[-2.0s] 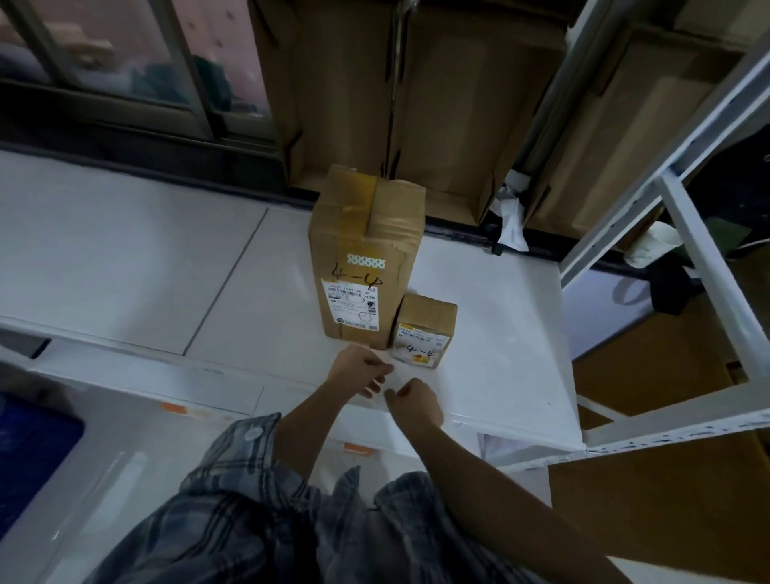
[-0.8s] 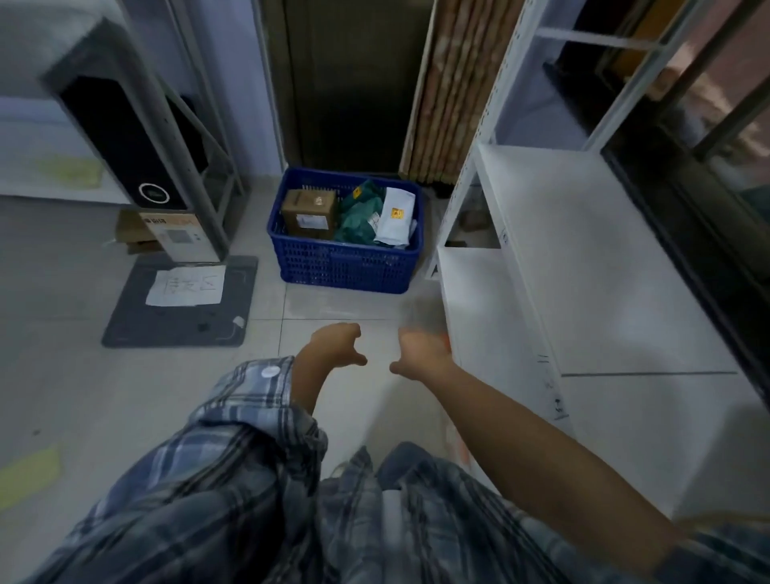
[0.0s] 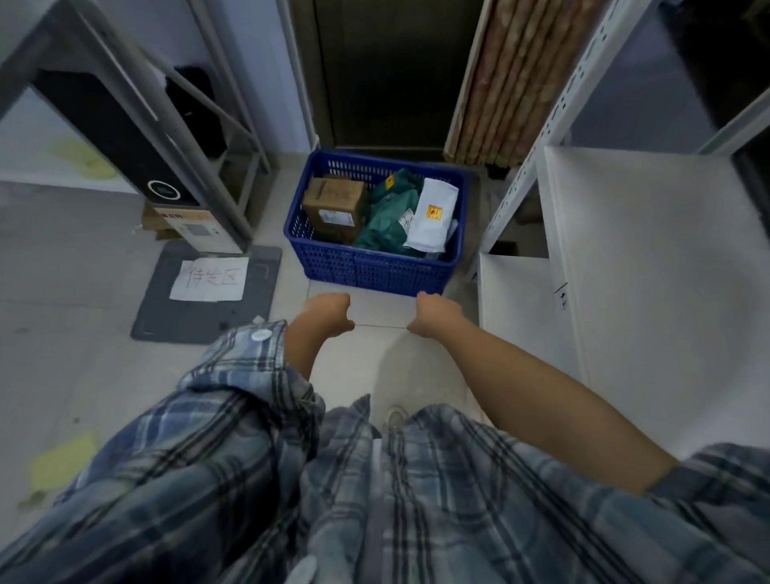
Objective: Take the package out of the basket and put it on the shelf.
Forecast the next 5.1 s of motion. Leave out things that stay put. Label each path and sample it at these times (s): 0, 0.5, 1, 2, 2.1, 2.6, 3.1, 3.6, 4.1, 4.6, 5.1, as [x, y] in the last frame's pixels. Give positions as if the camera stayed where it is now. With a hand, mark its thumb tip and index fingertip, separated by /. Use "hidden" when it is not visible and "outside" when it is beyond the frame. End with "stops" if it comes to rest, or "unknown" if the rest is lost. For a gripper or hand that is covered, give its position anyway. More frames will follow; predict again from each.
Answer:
white plastic mailer marked 2-3: [433, 214] [433, 214] [433, 214] [433, 214] [433, 214] [435, 216] [433, 200] [404, 210] [407, 189] [429, 131] [423, 109]
left hand: [352, 320]/[343, 301] [349, 249]/[332, 237] [364, 194]/[350, 191] [431, 169]/[428, 166] [433, 174]/[431, 171] [444, 189]/[443, 186] [421, 158]/[425, 173] [386, 197]/[381, 193] [389, 169]/[386, 168] [427, 115]/[399, 130] [402, 118]/[397, 126]
right hand: [416, 320]/[422, 305] [405, 251]/[415, 240] [396, 205]/[413, 209] [436, 220]/[432, 231] [435, 225]/[431, 238] [442, 237]/[430, 240] [455, 231]/[444, 232] [430, 222]/[434, 227] [429, 197]/[431, 204] [435, 137]/[434, 167] [425, 129]/[423, 150]

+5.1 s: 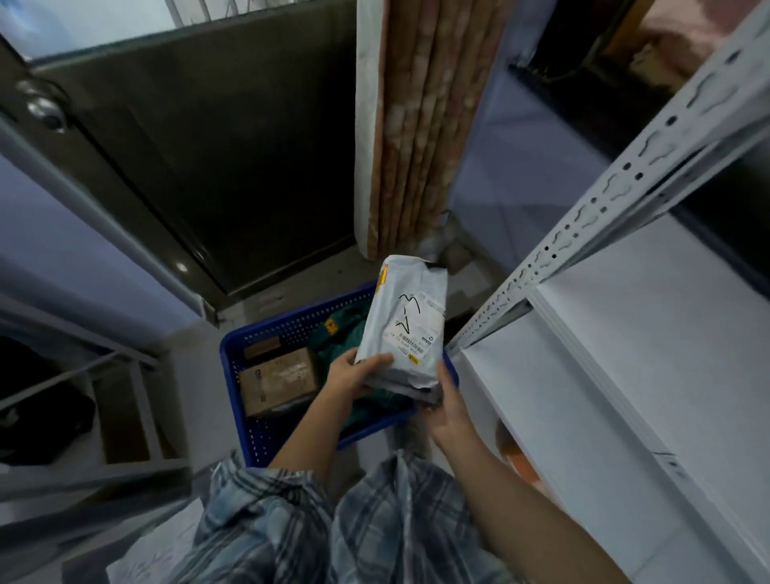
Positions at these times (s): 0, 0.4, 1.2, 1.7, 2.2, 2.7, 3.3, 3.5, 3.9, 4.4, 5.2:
white plastic mailer marked 2-3: [405, 325] [444, 362] outside hidden hidden hidden hidden hidden hidden hidden hidden
left hand: [395, 358]/[381, 354] [389, 359]/[393, 347] outside unknown
right hand: [432, 359]/[423, 362] [513, 358]/[537, 354] outside unknown

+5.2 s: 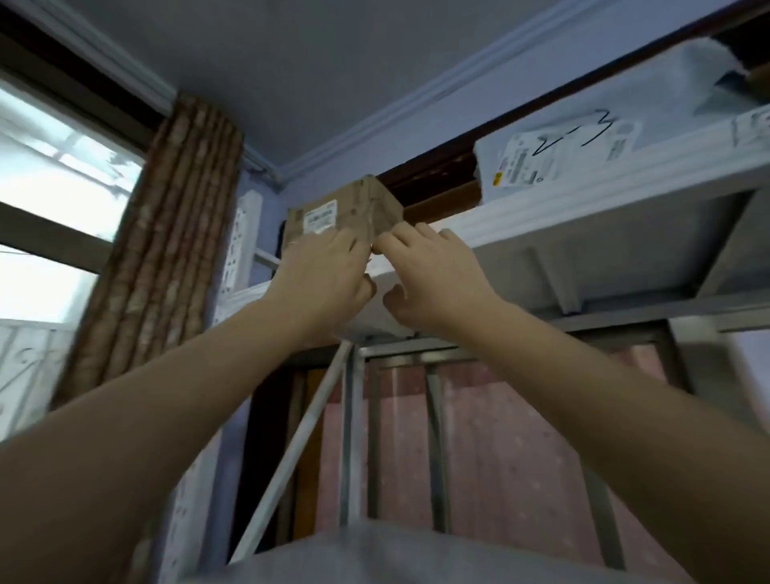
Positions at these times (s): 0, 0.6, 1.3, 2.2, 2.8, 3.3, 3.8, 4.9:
left hand: [370, 269]/[360, 249] outside unknown
right hand: [386, 284]/[371, 239] outside unknown

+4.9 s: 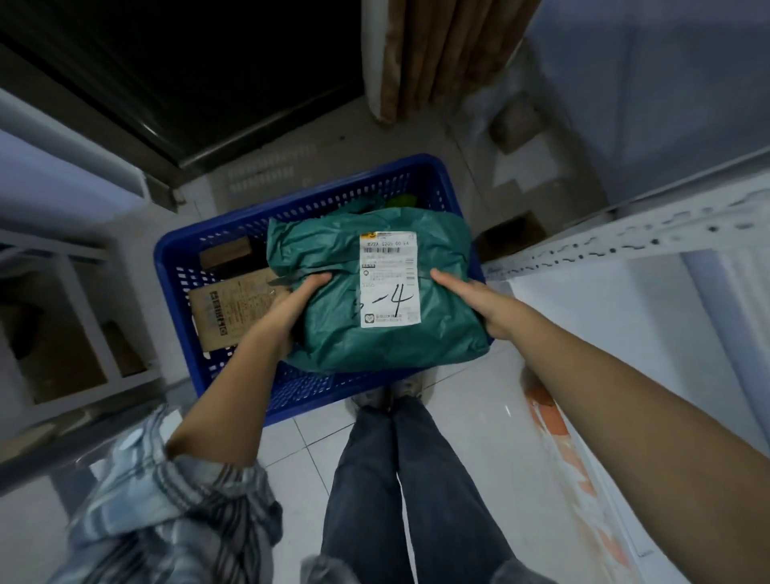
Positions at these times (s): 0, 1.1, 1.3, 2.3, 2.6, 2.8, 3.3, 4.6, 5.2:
green plastic mailer marked 3-4: [379, 289] [504, 492] outside hidden hidden hidden hidden hidden hidden
left hand: [339, 272]/[324, 285] [414, 516]/[357, 400] outside/[401, 534] unknown
right hand: [424, 270]/[425, 278] [672, 578]/[612, 498] outside unknown

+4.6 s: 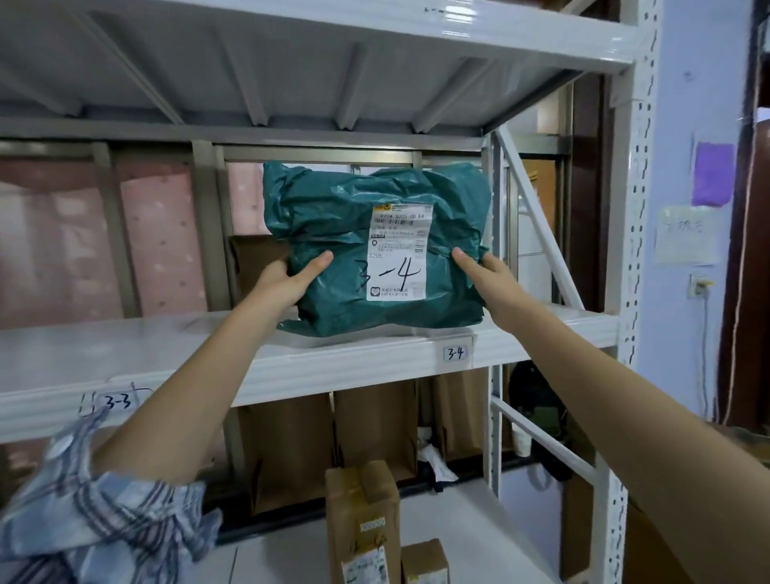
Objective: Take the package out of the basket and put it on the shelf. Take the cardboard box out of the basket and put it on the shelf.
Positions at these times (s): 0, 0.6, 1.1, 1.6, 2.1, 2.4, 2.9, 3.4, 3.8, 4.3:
green plastic mailer marked 3-4: [383, 248] [359, 274] [363, 278] [363, 277] [380, 276] [380, 276] hidden hidden hidden hidden
left hand: [333, 251]/[317, 256] [317, 288]/[306, 272] [322, 301]/[313, 283] [311, 290]/[292, 279] [202, 392]/[182, 352] outside unknown
right hand: [451, 247]/[450, 254] [429, 278]/[427, 282] [428, 289]/[428, 290] [457, 274]/[487, 254] [249, 430]/[242, 373] outside/[8, 530] outside unknown

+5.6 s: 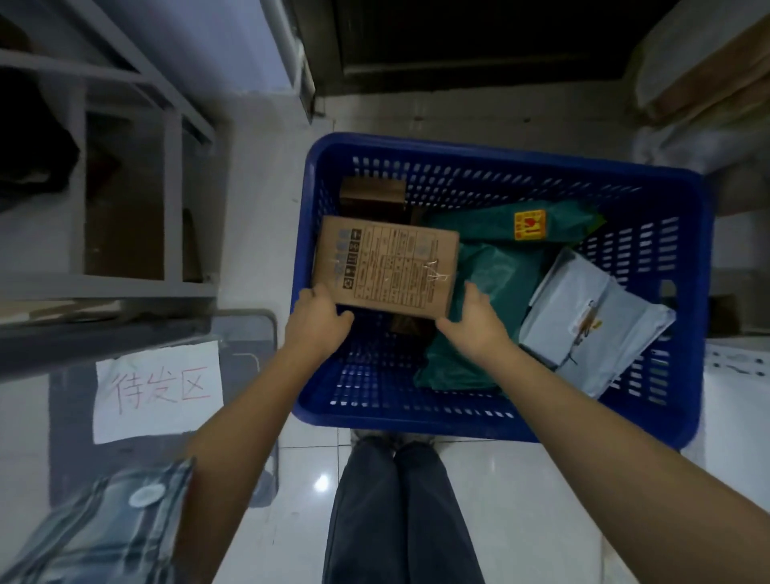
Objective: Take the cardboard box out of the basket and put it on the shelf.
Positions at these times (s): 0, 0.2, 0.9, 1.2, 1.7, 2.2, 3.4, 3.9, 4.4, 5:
cardboard box with green logo marked 3-2: [385, 266] [387, 268] [383, 264] [423, 274] [446, 299] [569, 265] hidden hidden hidden hidden
left hand: [346, 309]/[326, 290] [360, 304]/[336, 290] [350, 319]/[337, 307] [351, 297]/[361, 297] [400, 295]/[383, 276] [652, 285]/[515, 210] unknown
right hand: [434, 319]/[468, 278] [422, 329]/[433, 242] [418, 318]/[406, 221] [482, 306]/[487, 225] [505, 338]/[511, 307] outside unknown

